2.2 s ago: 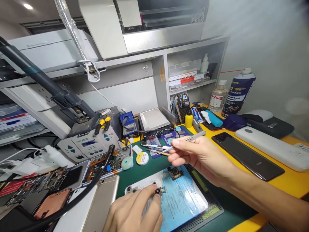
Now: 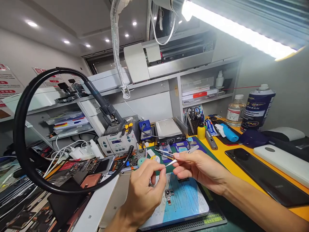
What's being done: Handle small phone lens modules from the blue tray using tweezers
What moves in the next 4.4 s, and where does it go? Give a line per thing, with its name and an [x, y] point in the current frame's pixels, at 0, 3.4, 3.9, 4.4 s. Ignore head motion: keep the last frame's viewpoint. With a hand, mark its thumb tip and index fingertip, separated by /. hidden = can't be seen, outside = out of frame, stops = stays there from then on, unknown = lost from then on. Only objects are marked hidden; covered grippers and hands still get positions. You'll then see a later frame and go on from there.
metal tweezers: [178, 159] [181, 149] [188, 150] [193, 145]
small silver lens module with flex cable: [168, 193] [168, 193] [167, 194] [166, 186]
left hand: [163, 171]/[166, 171] [92, 231]/[96, 228] [169, 202]/[168, 195] [167, 193]/[166, 189]
right hand: [173, 156]/[171, 162] [178, 149]/[175, 150] [177, 151]/[178, 154] [183, 145]/[182, 148]

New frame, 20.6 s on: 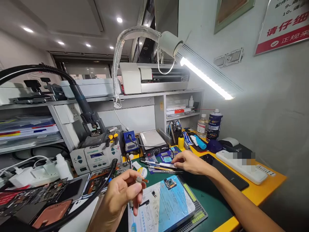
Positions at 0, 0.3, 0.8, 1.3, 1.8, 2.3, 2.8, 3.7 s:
metal tweezers: [173, 166] [174, 173] [168, 165] [159, 170] [148, 176] stops
small silver lens module with flex cable: [140, 181] [138, 180] [134, 177] [132, 178] [134, 188] [140, 210] [144, 197] [130, 171]
left hand: [145, 182]/[145, 182] [142, 181]/[143, 181] [136, 179]/[139, 179] [132, 179]/[135, 178] [133, 195]/[138, 191] [135, 221]/[145, 216] [138, 195]/[149, 200] [128, 170]/[135, 167]
right hand: [174, 164]/[172, 166] [176, 173]/[179, 172] [175, 156]/[178, 158] [154, 162]/[158, 162] [150, 178]/[145, 168] [147, 227]/[133, 206] [149, 206]/[141, 198] [158, 167]/[159, 170]

